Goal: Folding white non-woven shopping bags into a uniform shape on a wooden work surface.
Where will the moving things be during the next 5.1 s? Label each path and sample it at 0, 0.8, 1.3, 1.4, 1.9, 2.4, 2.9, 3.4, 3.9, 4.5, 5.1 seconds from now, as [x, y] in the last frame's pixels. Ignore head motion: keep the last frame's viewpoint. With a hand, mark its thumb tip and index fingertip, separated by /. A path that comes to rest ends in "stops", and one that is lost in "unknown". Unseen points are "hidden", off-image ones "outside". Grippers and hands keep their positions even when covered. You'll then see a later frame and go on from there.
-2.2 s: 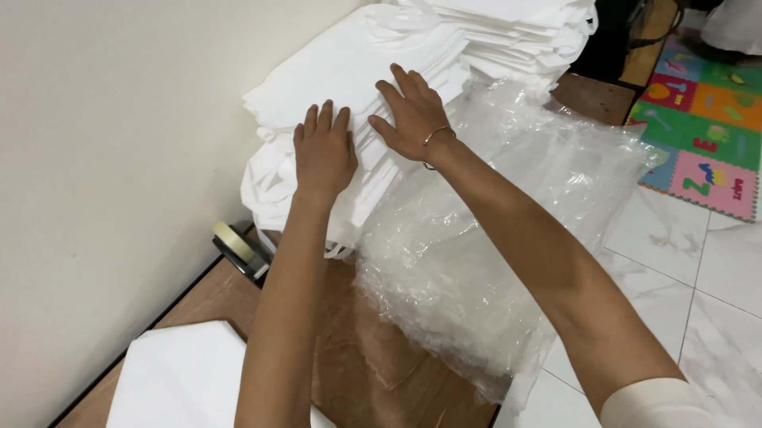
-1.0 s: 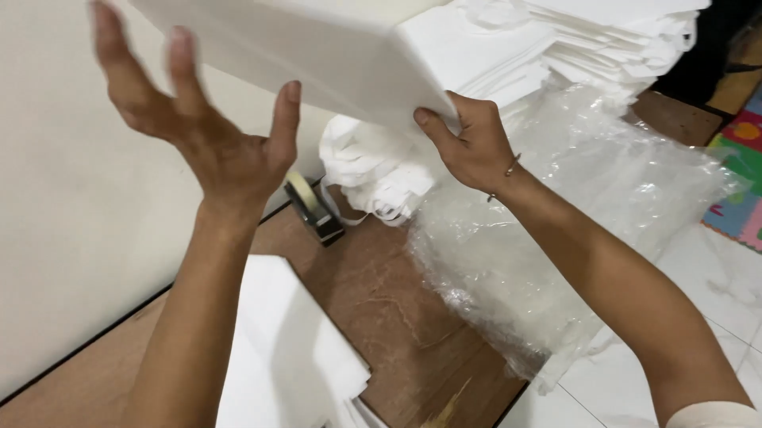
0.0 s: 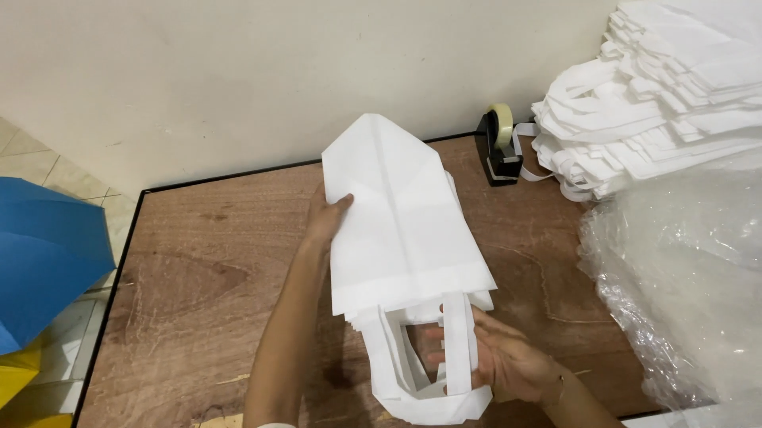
white non-woven bag: [399, 226] [414, 240] [413, 244] [411, 243] [412, 242] [412, 243] [413, 242] [411, 247] [421, 229] stops
left hand: [352, 196]/[339, 176] [370, 216]/[355, 204] [362, 215]/[339, 205] [361, 218]/[340, 210] [369, 236]/[344, 222] [369, 235]/[344, 225] [368, 236]/[348, 228] [392, 210]/[378, 187] [405, 211]/[393, 195] [507, 166]/[505, 141] [688, 118]/[699, 82]
right hand: [474, 324]/[441, 309] [472, 412]/[459, 357] [494, 278]/[506, 261] [474, 251]/[489, 236] [443, 230]/[456, 212] [442, 228]/[454, 210] [444, 225]/[453, 212] [405, 234]/[417, 207] [408, 280]/[408, 245] [584, 173]/[589, 149] [750, 108]/[756, 72]

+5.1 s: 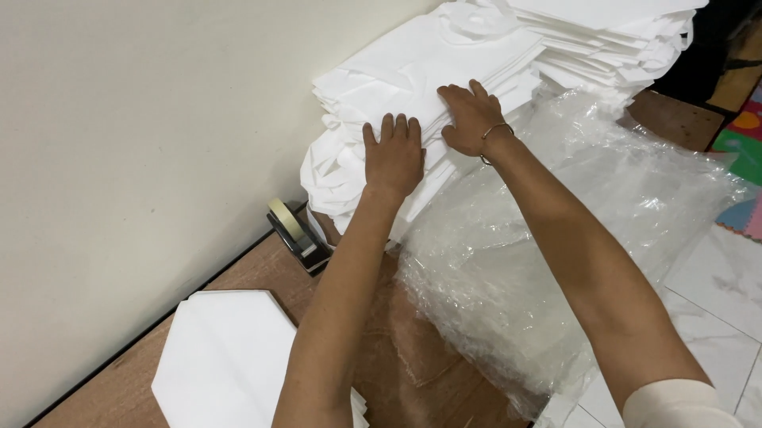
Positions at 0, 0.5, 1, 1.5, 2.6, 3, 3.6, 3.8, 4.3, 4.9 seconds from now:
white non-woven bag: [423, 65] [427, 72] [352, 143] [278, 319] [250, 391] [251, 403] [255, 399] [257, 397] [237, 399] [237, 399]
left hand: [421, 150]/[411, 120] [398, 140]/[414, 133] [302, 212]/[307, 185] [154, 353]/[167, 374] outside/[171, 424] outside outside outside [226, 396]/[204, 372] [265, 324]/[252, 304]
right hand: [452, 128]/[441, 98] [457, 125]/[451, 109] [388, 149]/[389, 146] [161, 317]/[111, 286] outside outside [275, 360]/[292, 320] [275, 361]/[291, 319] outside/[258, 403] [337, 269]/[336, 237]

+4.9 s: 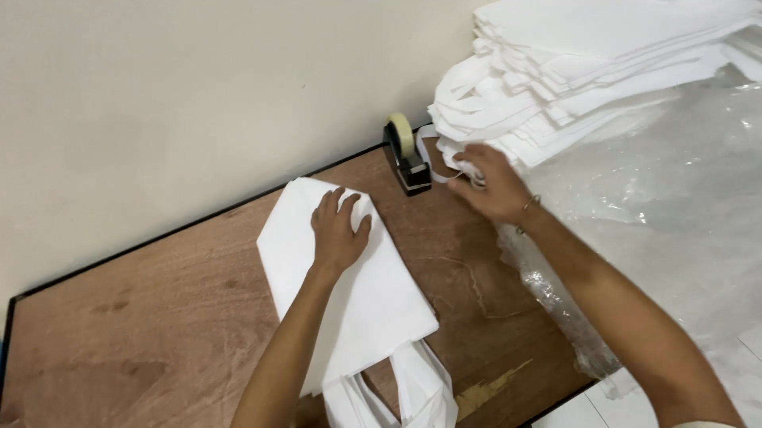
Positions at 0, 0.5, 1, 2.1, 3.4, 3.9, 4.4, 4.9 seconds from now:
white non-woven bag: [601, 26] [601, 26] [596, 10] [304, 208] [343, 283] [341, 269] stops
left hand: [366, 217]/[358, 197] [559, 123]/[566, 94] [561, 104]/[559, 81] [201, 175]/[198, 165] [285, 247]/[258, 236] [319, 255]/[302, 240] [425, 163]/[411, 140] [573, 126]/[590, 83]
right hand: [449, 186]/[454, 158] [614, 75]/[615, 38] [625, 47]/[621, 38] [462, 260]/[368, 314] [408, 355]/[396, 313] [343, 294]/[341, 258] [475, 132]/[482, 102] [570, 111]/[587, 67]

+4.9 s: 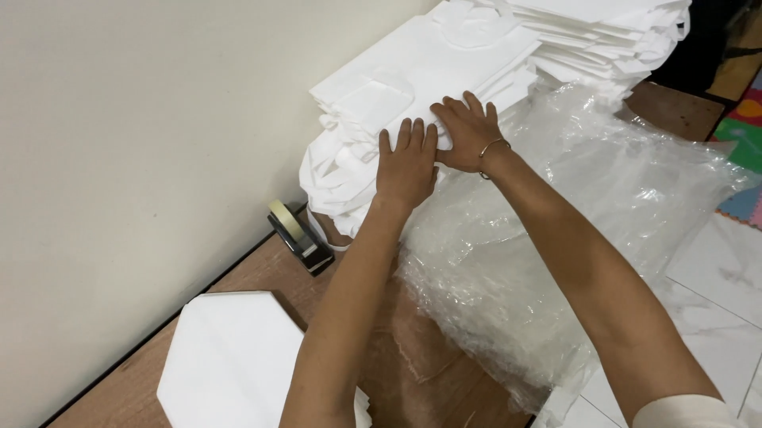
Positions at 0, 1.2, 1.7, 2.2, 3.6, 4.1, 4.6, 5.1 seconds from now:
white non-woven bag: [417, 71] [326, 174] [212, 307] [249, 388] [268, 392] [266, 394] [277, 390] [277, 390]
left hand: [434, 169]/[432, 128] [247, 192]/[260, 211] outside/[166, 416] outside outside outside/[188, 412] [235, 382]/[221, 362] [300, 254]/[274, 222]
right hand: [429, 154]/[430, 111] [411, 93]/[367, 102] [307, 329]/[292, 320] outside/[326, 380] outside/[326, 378] [272, 400]/[273, 354] outside/[250, 377] [349, 205]/[347, 173]

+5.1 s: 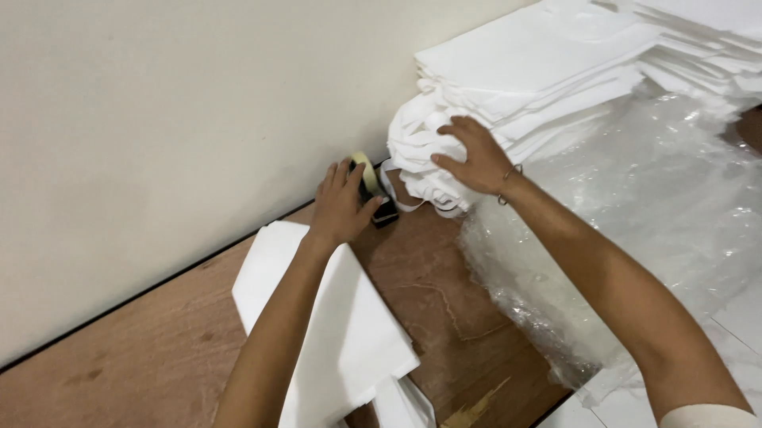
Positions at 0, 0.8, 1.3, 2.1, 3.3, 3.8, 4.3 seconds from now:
white non-woven bag: [530, 50] [509, 53] [524, 50] [330, 199] [317, 317] [311, 323] [308, 298]
left hand: [381, 196]/[361, 164] [497, 132]/[502, 100] [466, 122]/[444, 75] [224, 206]/[216, 190] [264, 324]/[243, 313] [264, 326]/[242, 318] [310, 281]/[290, 265]
right hand: [435, 161]/[439, 132] [532, 114]/[528, 86] [556, 88]/[547, 74] [469, 174]/[419, 169] outside [332, 340]/[335, 302] [324, 362]/[320, 320]

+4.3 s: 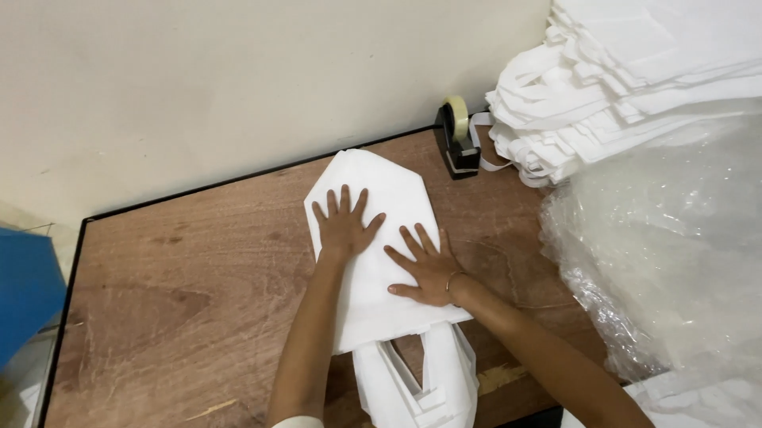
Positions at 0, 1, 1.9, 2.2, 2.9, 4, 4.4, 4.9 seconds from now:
white non-woven bag: [661, 33] [661, 33] [697, 15] [655, 73] [373, 190] [381, 254] stops
left hand: [384, 213]/[364, 194] [656, 114]/[675, 79] [655, 80]/[666, 73] [647, 40]/[608, 79] [309, 184]/[292, 168] [331, 254]/[305, 230] [330, 255]/[316, 238] [371, 215]/[352, 197]
right hand: [386, 288]/[386, 250] [689, 90]/[707, 49] [723, 60]/[712, 57] [747, 8]/outside [504, 160]/[431, 161] [454, 391]/[437, 350] [460, 335]/[449, 296] [365, 307]/[363, 269]

